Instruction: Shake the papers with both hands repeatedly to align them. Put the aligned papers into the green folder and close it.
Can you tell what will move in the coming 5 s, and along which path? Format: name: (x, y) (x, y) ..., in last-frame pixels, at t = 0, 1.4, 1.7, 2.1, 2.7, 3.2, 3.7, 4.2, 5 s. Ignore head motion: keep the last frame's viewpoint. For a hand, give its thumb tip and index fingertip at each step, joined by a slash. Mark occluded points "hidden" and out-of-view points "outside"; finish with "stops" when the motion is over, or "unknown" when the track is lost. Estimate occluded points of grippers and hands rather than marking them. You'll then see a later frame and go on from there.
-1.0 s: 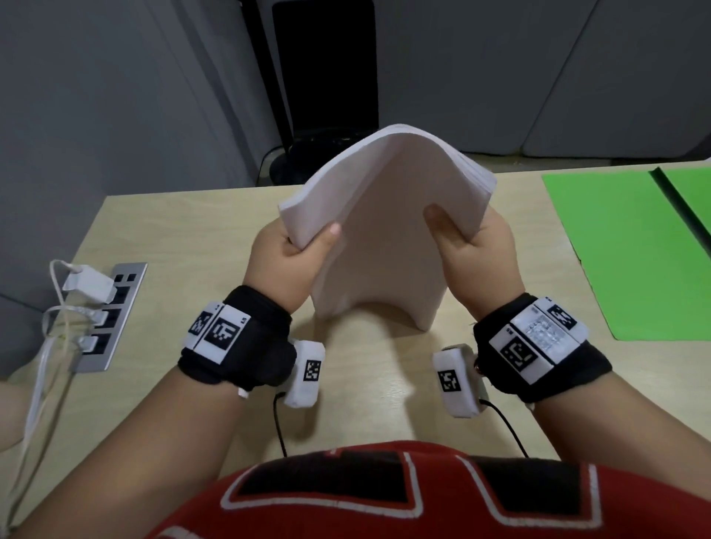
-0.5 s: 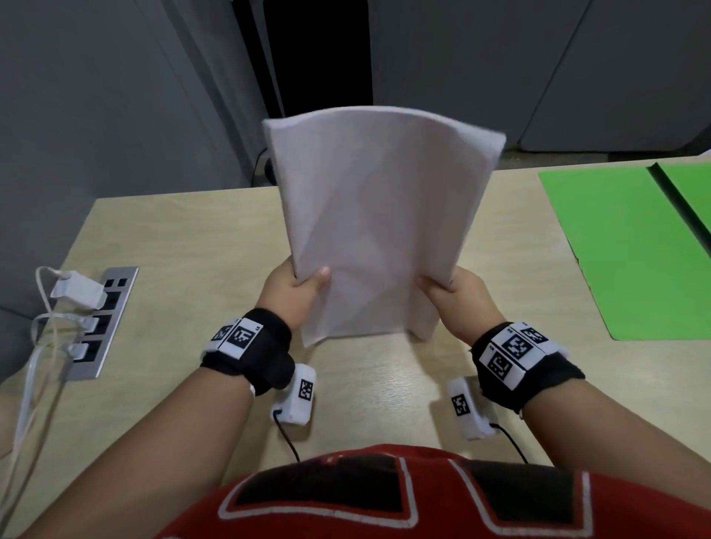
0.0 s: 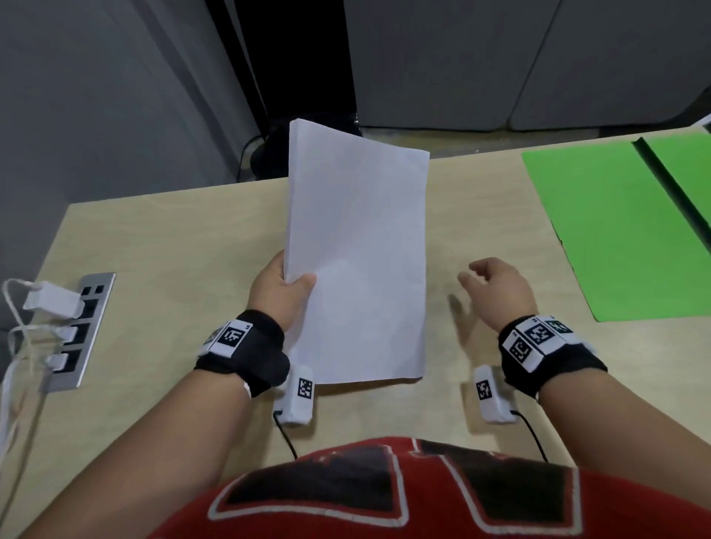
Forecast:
stack of white papers: (358, 258) (327, 256) (327, 261) (381, 279) (405, 284) (385, 283) (373, 281) (373, 281) (424, 300)
green folder with black spine: (644, 224) (446, 285) (431, 263) (431, 263) (330, 302) (317, 302) (317, 302) (320, 302) (362, 286)
left hand: (312, 273)/(313, 253) (283, 278)/(282, 252) (283, 282)/(280, 255) (332, 300)/(327, 272) (317, 350)/(319, 300) (303, 351)/(308, 301) (262, 323)/(246, 295) (201, 357)/(191, 319) (355, 262)/(351, 237)
right hand: (463, 271)/(471, 265) (442, 308)/(456, 292) (421, 272)/(407, 285) (429, 303)/(426, 302) (468, 300)/(459, 300) (451, 295)/(447, 303) (446, 296)/(445, 299) (450, 296)/(447, 292) (481, 303)/(478, 310)

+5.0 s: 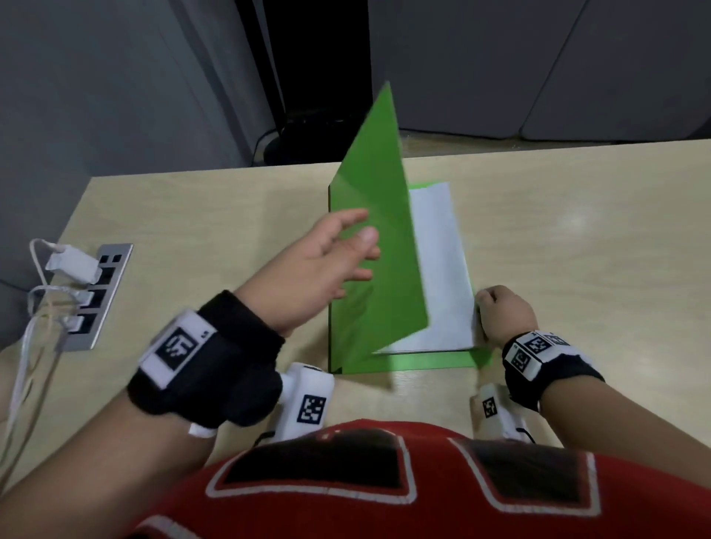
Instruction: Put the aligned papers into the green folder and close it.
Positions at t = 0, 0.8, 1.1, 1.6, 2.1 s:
green folder with black spine: (375, 258) (397, 273) (371, 264) (298, 257) (283, 257)
left hand: (374, 226)/(369, 209) (349, 324)/(342, 290) (363, 331)/(355, 273) (273, 294)/(243, 258) (253, 302)/(234, 258)
right hand: (486, 293)/(482, 300) (421, 334)/(445, 290) (395, 333)/(413, 282) (336, 292)/(360, 253) (325, 278)/(342, 247)

